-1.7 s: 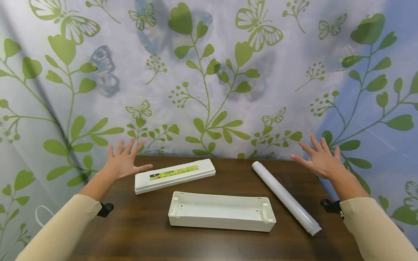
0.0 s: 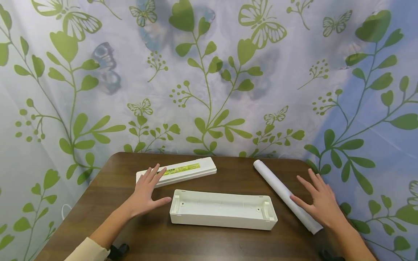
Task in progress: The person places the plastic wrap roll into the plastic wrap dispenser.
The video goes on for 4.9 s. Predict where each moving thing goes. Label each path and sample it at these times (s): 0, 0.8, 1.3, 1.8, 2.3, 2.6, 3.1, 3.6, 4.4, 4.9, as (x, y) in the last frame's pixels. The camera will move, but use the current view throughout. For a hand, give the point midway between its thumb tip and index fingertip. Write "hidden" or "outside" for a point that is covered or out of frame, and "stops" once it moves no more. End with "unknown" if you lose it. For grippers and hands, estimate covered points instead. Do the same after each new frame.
left hand: (170, 184) (177, 193) (181, 199) (180, 202) stops
right hand: (299, 188) (304, 198) (308, 202) (310, 208) (306, 212) (305, 211) (303, 209) stops

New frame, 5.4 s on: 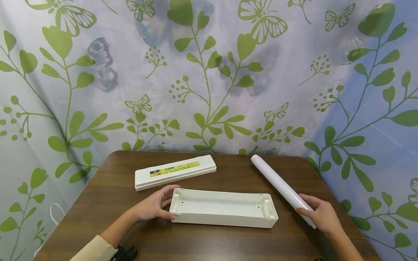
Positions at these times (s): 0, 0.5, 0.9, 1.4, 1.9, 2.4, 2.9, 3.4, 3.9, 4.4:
white plastic wrap roll: (283, 191) (282, 189) (280, 186) (279, 184) (275, 182) (266, 181) (257, 181) (249, 182) (243, 182) (236, 183)
right hand: (301, 204) (301, 201) (300, 199) (298, 197) (295, 194) (287, 193) (279, 192) (272, 193) (267, 192) (263, 193)

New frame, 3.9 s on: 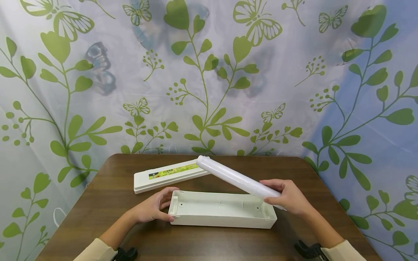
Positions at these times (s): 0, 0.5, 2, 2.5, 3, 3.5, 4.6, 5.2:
white plastic wrap roll: (241, 183) (235, 184) (226, 196) (223, 198) (222, 200) (222, 202) (222, 205) (222, 206)
right hand: (265, 192) (262, 193) (256, 201) (253, 201) (251, 202) (249, 203) stops

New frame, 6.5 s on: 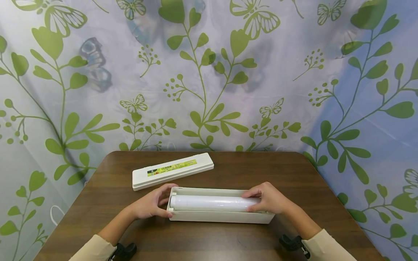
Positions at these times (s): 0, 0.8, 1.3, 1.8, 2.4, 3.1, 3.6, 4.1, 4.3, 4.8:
left hand: (178, 201) (178, 201) (178, 201) (178, 201) (178, 201) (178, 200) (177, 200) (176, 200) (174, 199) (167, 195)
right hand: (247, 204) (252, 198) (258, 191) (264, 186) (269, 194) (272, 198) (271, 201) stops

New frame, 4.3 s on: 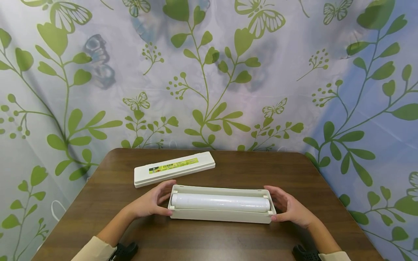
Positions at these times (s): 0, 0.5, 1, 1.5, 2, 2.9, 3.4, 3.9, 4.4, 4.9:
left hand: (176, 197) (169, 193) (160, 187) (153, 181) (147, 175) (140, 172) (141, 175) (143, 176) stops

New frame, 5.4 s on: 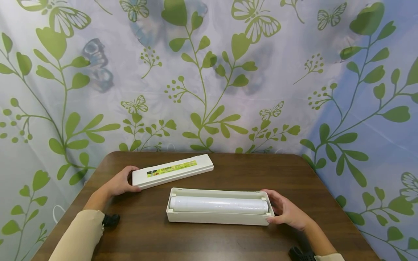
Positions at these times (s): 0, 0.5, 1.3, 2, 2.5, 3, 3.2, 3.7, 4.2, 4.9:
white dispenser lid with green label: (172, 170) (173, 171) (174, 171) (174, 171) (174, 170) (176, 168) (178, 169) (182, 168) (187, 170) (195, 174)
left hand: (142, 180) (144, 181) (145, 181) (145, 181) (144, 179) (145, 178) (146, 178) (148, 177) (152, 177) (158, 179)
right hand: (268, 206) (268, 206) (268, 206) (267, 206) (268, 206) (268, 206) (268, 206) (268, 197) (265, 183) (255, 177)

